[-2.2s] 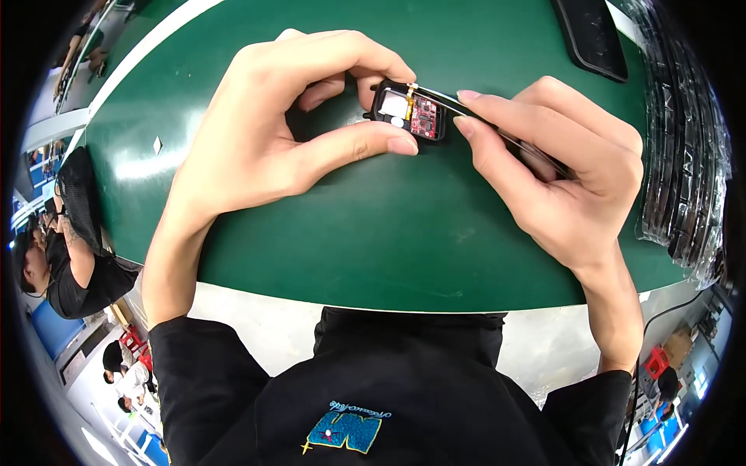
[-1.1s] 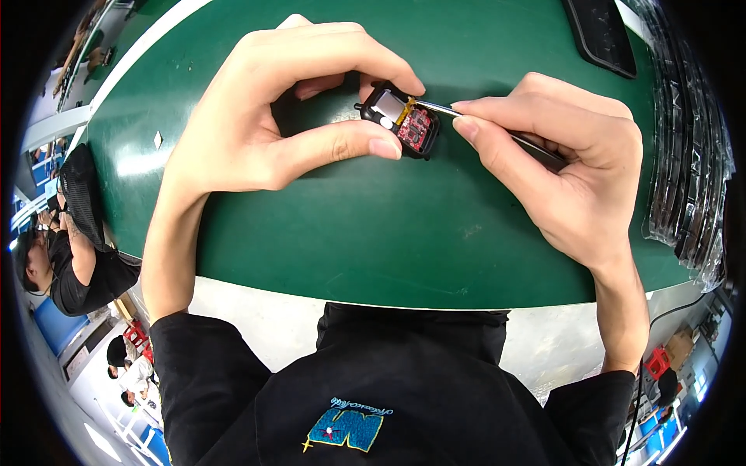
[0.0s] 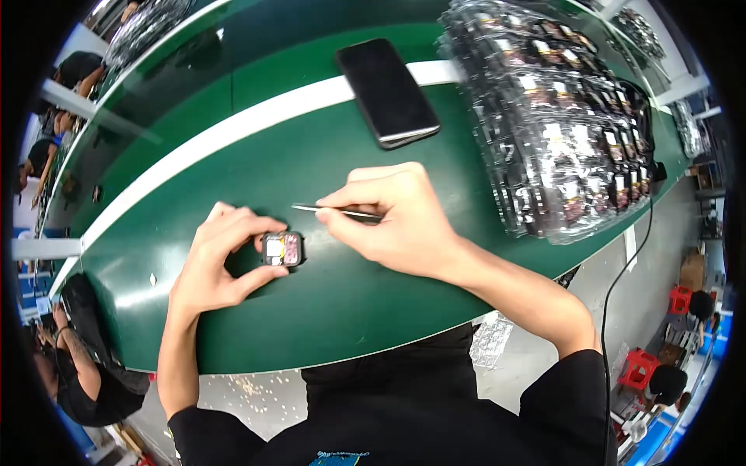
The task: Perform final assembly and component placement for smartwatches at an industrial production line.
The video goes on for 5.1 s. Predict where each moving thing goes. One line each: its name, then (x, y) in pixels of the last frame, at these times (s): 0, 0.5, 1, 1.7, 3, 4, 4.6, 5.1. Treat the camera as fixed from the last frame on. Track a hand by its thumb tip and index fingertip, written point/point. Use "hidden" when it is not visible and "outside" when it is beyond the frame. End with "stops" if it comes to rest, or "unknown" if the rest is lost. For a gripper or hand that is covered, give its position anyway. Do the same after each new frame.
metal tweezers: (336, 212) (329, 202) (328, 199) (345, 194) (341, 222) (333, 224) (332, 227) (336, 230)
open black smartwatch case with red circuit board: (282, 249) (379, 70) (530, 17) stops
open black smartwatch case with red circuit board: (97, 193) (97, 193) (97, 193) hidden (268, 244) (271, 240) (275, 247) (276, 249)
left hand: (281, 276)/(280, 229) (363, 106)/(358, 56) (516, 15)/(522, 2) (119, 159)/(111, 165) (295, 266)/(288, 214) (289, 265)/(280, 212) (286, 285)/(280, 217) (287, 284)/(282, 224)
right hand: (326, 214)/(319, 204) (320, 207)/(315, 199) (322, 203)/(317, 194) (336, 197)/(334, 186) (339, 223)/(332, 213) (336, 223)/(316, 211) (329, 231)/(319, 222) (332, 234)/(319, 225)

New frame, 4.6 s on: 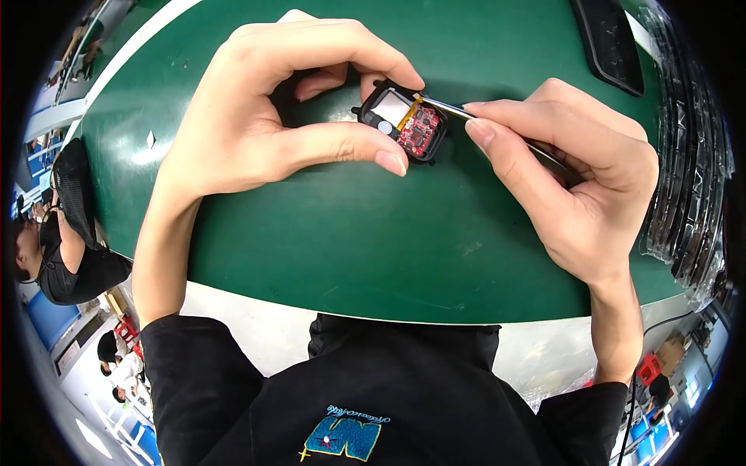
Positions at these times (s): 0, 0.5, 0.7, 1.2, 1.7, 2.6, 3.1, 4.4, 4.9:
metal tweezers: (495, 130) (495, 138) (496, 138) (495, 142) (530, 111) (490, 97) (520, 114) (533, 69) (527, 103)
open black smartwatch case with red circuit board: hidden hidden hidden hidden hidden (87, 57) (87, 57) (87, 57) (387, 83)
left hand: (374, 188)/(402, 78) (377, 188)/(404, 90) (379, 188)/(403, 96) (384, 180)/(411, 98) (374, 176)/(398, 96) unknown
right hand: (484, 134)/(478, 112) (482, 140)/(474, 117) (488, 140)/(478, 119) (490, 140)/(476, 121) (514, 106)/(513, 91) (485, 96)/(474, 81) (511, 111)/(509, 90) (525, 72)/(517, 57) (513, 101)/(511, 84)

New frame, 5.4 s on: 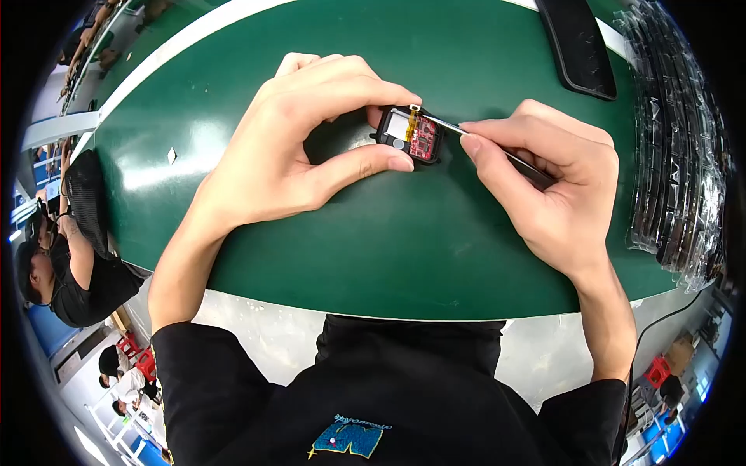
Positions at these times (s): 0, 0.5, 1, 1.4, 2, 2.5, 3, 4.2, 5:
metal tweezers: (484, 144) (480, 143) (480, 145) (478, 145) (476, 152) (496, 129) (487, 104) hidden (616, 310)
open black smartwatch case with red circuit board: (410, 134) (410, 132) (413, 128) (401, 135) (398, 140) (396, 141) (382, 115) (727, 225) hidden
left hand: (384, 169)/(413, 105) (382, 172)/(413, 101) (376, 165)/(402, 100) (369, 178)/(397, 104) (378, 178)/(397, 117) (367, 178)/(405, 103) (394, 173)/(407, 76) (645, 259)/(692, 246) (634, 216)/(710, 254)
right hand: (477, 142)/(468, 128) (474, 142)/(467, 125) (476, 141)/(464, 115) (470, 146)/(461, 126) (465, 151)/(456, 131) (487, 131)/(480, 110) (477, 105)/(474, 89) (472, 110)/(474, 89) (615, 307)/(627, 301)

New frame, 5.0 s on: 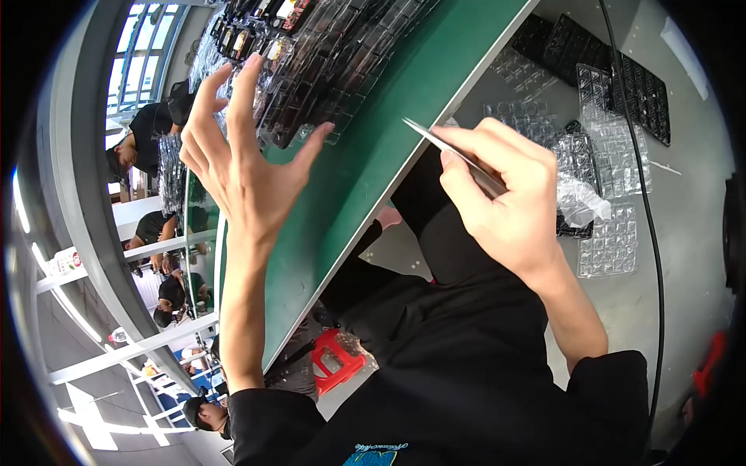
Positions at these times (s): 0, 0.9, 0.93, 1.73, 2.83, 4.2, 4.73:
metal tweezers: (452, 151) (371, 115) (373, 116) (407, 139) (400, 140) (340, 123) (331, 127)
left hand: (319, 129)/(262, 58) (314, 126)/(253, 62) (316, 127)/(251, 62) (330, 129)/(269, 42) (300, 118)/(238, 46) (274, 130)/(197, 63) (279, 136)/(202, 72)
right hand: (445, 152)/(436, 132) (387, 128)/(382, 115) (389, 130)/(384, 116) (412, 141)/(408, 123) (406, 146)/(404, 125) (362, 133)/(351, 107) (351, 137)/(334, 108)

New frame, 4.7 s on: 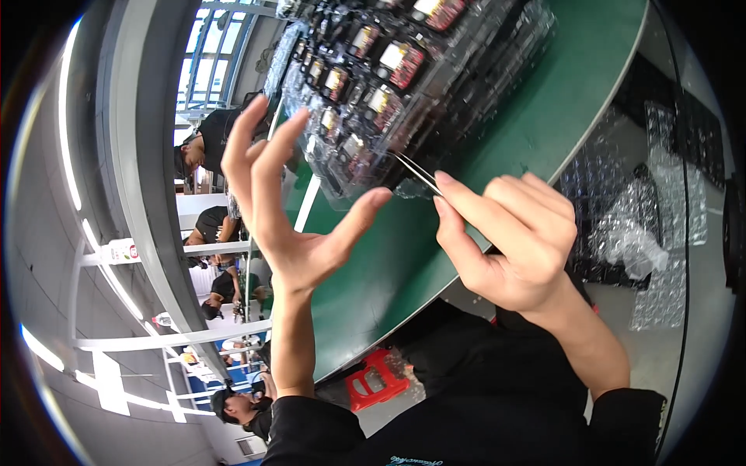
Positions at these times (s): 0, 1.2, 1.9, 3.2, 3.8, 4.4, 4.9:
metal tweezers: (437, 189) (431, 219) (330, 230) (339, 249) stops
open black smartwatch case with red circuit board: hidden (277, 269) (323, 263) (342, 263) (342, 259) (342, 265) (346, 265)
left hand: (380, 186)/(303, 112) (284, 260)/(272, 265) (337, 274)/(310, 240) (345, 282)/(328, 256) (342, 279)/(325, 257) (337, 288)/(327, 260) (338, 287)/(328, 260)
right hand: (454, 199)/(444, 173) (429, 219)/(426, 210) (331, 236)/(335, 233) (339, 250)/(335, 249) (342, 250)/(324, 249) (340, 251)/(334, 250) (340, 252)/(335, 253)

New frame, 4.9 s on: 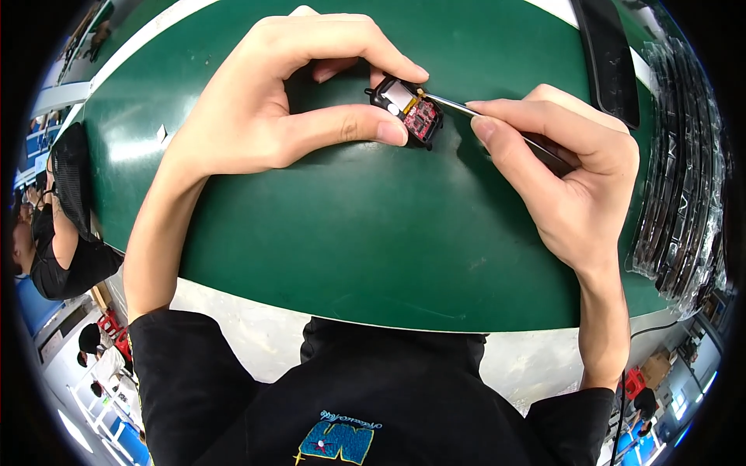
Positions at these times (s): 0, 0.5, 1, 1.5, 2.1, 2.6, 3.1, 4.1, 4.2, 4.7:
metal tweezers: (495, 123) (495, 131) (518, 119) (482, 76) (487, 87) (490, 95) (490, 107) (546, 251) stops
open black smartwatch case with red circuit board: (407, 111) (403, 112) (391, 108) (372, 37) (671, 243) (677, 250) (677, 250) hidden hidden hidden
clear plastic water bottle with white cap: hidden hidden hidden hidden hidden hidden hidden (325, 125) (413, 255) (402, 434)
left hand: (373, 148)/(414, 80) (378, 147)/(410, 89) (363, 147)/(405, 71) (386, 88)/(398, 4) (683, 273)/(699, 274) outside unknown
right hand: (491, 127)/(476, 109) (485, 132)/(474, 113) (508, 120)/(504, 109) (494, 84)/(482, 67) (476, 86)/(470, 64) (482, 97)/(477, 80) (493, 116)/(491, 90) outside/(599, 320) unknown

